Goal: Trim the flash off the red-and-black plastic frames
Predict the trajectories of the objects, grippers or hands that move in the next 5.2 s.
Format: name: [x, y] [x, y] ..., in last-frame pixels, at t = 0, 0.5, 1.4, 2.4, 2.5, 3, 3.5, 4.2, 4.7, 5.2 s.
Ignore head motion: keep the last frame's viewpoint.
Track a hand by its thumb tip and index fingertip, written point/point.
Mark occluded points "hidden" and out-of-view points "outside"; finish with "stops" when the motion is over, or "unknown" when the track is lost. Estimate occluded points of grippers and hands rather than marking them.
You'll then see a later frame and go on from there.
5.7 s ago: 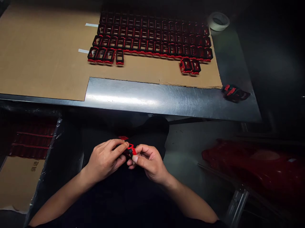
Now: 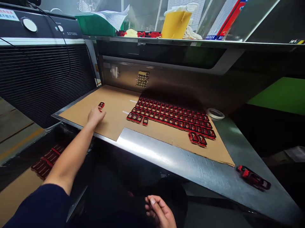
red-and-black plastic frame: [136, 198] [140, 197] [144, 206] [141, 202] [141, 202] [141, 200] [142, 203] [142, 204] [139, 198] [139, 202]
left hand: [109, 110]/[110, 112] [145, 176]/[152, 190] [138, 211]/[147, 197] [141, 217]/[143, 183] [140, 217]/[143, 183] [139, 214]/[140, 183] [137, 212]/[131, 192] [145, 226]/[135, 176] [140, 216]/[135, 174] [136, 218]/[141, 184]
right hand: [151, 198]/[147, 201] [133, 208]/[143, 179] [154, 213]/[145, 210] [139, 215]/[135, 212] [139, 216]/[134, 212] [141, 211]/[144, 193] [140, 211]/[141, 195] [146, 204]/[138, 204] [148, 200]/[141, 190] [146, 204]/[139, 196]

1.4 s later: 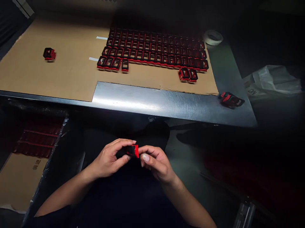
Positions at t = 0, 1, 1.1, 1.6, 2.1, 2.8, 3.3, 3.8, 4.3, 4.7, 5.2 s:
red-and-black plastic frame: [133, 151] [127, 147] [127, 147] [124, 146] [125, 147] [126, 146] [123, 142] [123, 146] [124, 147] [126, 143] [120, 146]
left hand: [129, 156]/[135, 144] [132, 159]/[128, 135] [131, 159]/[129, 135] [130, 157]/[125, 136] [129, 156]/[114, 149] [137, 164]/[118, 131] [132, 158]/[121, 128] [129, 160]/[128, 136] [127, 160]/[129, 136] [128, 165]/[129, 136] [126, 165]/[123, 140]
right hand: [143, 154]/[135, 154] [130, 159]/[125, 159] [130, 159]/[125, 159] [131, 156]/[131, 142] [130, 156]/[129, 144] [135, 149]/[129, 150] [137, 146]/[129, 140] [135, 149]/[128, 145] [134, 154]/[129, 148] [129, 153]/[127, 152] [136, 149]/[131, 145]

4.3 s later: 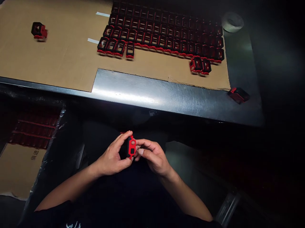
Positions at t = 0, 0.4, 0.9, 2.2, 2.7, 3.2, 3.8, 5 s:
red-and-black plastic frame: [131, 147] [132, 143] [129, 147] [38, 133] hidden hidden [40, 158] [40, 158]
red-and-black plastic frame: [206, 67] [206, 67] [206, 67] [206, 67] [206, 67] [206, 67] [125, 119] [135, 146]
red-and-black plastic frame: [196, 65] [196, 65] [196, 65] [196, 65] [196, 65] [196, 65] [118, 125] [123, 154]
left hand: [129, 156]/[132, 131] [130, 161]/[132, 131] [129, 162]/[126, 136] [34, 132]/[26, 127] unknown
right hand: [138, 150]/[132, 144] [132, 150]/[130, 149] [140, 146]/[135, 141] [131, 142]/[131, 141] [119, 139]/[122, 137] [177, 80]/[178, 73] [127, 128]/[125, 124] [132, 156]/[131, 131]

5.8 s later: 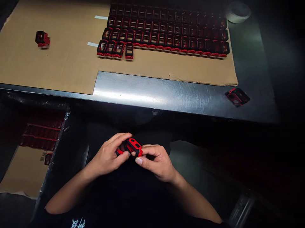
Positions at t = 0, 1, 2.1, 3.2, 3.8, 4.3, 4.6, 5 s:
red-and-black plastic frame: [134, 147] [130, 149] [136, 153] [131, 145] [128, 151] [131, 156] [132, 158] [134, 160]
red-and-black plastic frame: [121, 151] [119, 154] [123, 158] [123, 151] [117, 157] [123, 161] [124, 163] [125, 165]
left hand: [128, 153]/[133, 136] [134, 160]/[128, 133] [137, 164]/[122, 142] [134, 156]/[127, 130] [132, 169]/[121, 134] [135, 160]/[124, 148] [135, 160]/[125, 151] [135, 161]/[128, 152]
right hand: [135, 160]/[134, 160] [137, 155]/[130, 155] [140, 153]/[134, 144] [135, 146]/[132, 141] [135, 148]/[131, 141] [133, 152]/[127, 151] [134, 155]/[126, 153] [134, 156]/[127, 153]

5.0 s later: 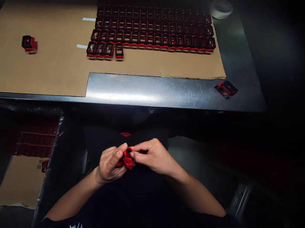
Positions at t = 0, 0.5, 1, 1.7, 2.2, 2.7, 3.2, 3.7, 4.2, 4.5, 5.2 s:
red-and-black plastic frame: [128, 158] [127, 159] [127, 159] [128, 159] [129, 158] [126, 155] [120, 151] [118, 147] [119, 144] [125, 141] [104, 148]
red-and-black plastic frame: [119, 164] [118, 164] [118, 165] [119, 165] [120, 164] [117, 163] [114, 156] [114, 154] [115, 153] [115, 156] [101, 152]
left hand: [132, 160]/[122, 151] [133, 161]/[120, 150] [133, 162]/[120, 149] [133, 162]/[121, 149] [132, 161]/[123, 149] [134, 168]/[121, 142] [129, 168]/[119, 140] [129, 163]/[119, 134] [131, 160]/[117, 134] [122, 161]/[121, 140] [106, 155]/[106, 141]
right hand: [131, 154]/[123, 152] [131, 155]/[124, 155] [132, 154]/[125, 158] [131, 155]/[124, 152] [130, 154]/[127, 153] [131, 151]/[125, 147] [127, 158]/[123, 151] [124, 160]/[125, 146] [128, 150]/[126, 141] [135, 142]/[133, 132] [119, 150]/[113, 139]

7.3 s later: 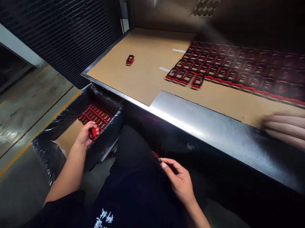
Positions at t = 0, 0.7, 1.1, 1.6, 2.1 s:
red-and-black plastic frame: [94, 132] [179, 175] [172, 168] [177, 170] [177, 176]
left hand: [101, 122]/[102, 124] [177, 159]/[188, 156] [171, 178]/[176, 155] [167, 182]/[175, 152] [173, 187]/[184, 162]
right hand: [161, 163]/[159, 158] [169, 182]/[184, 159] [180, 185]/[185, 161] [175, 186]/[174, 184] [172, 184]/[169, 183]

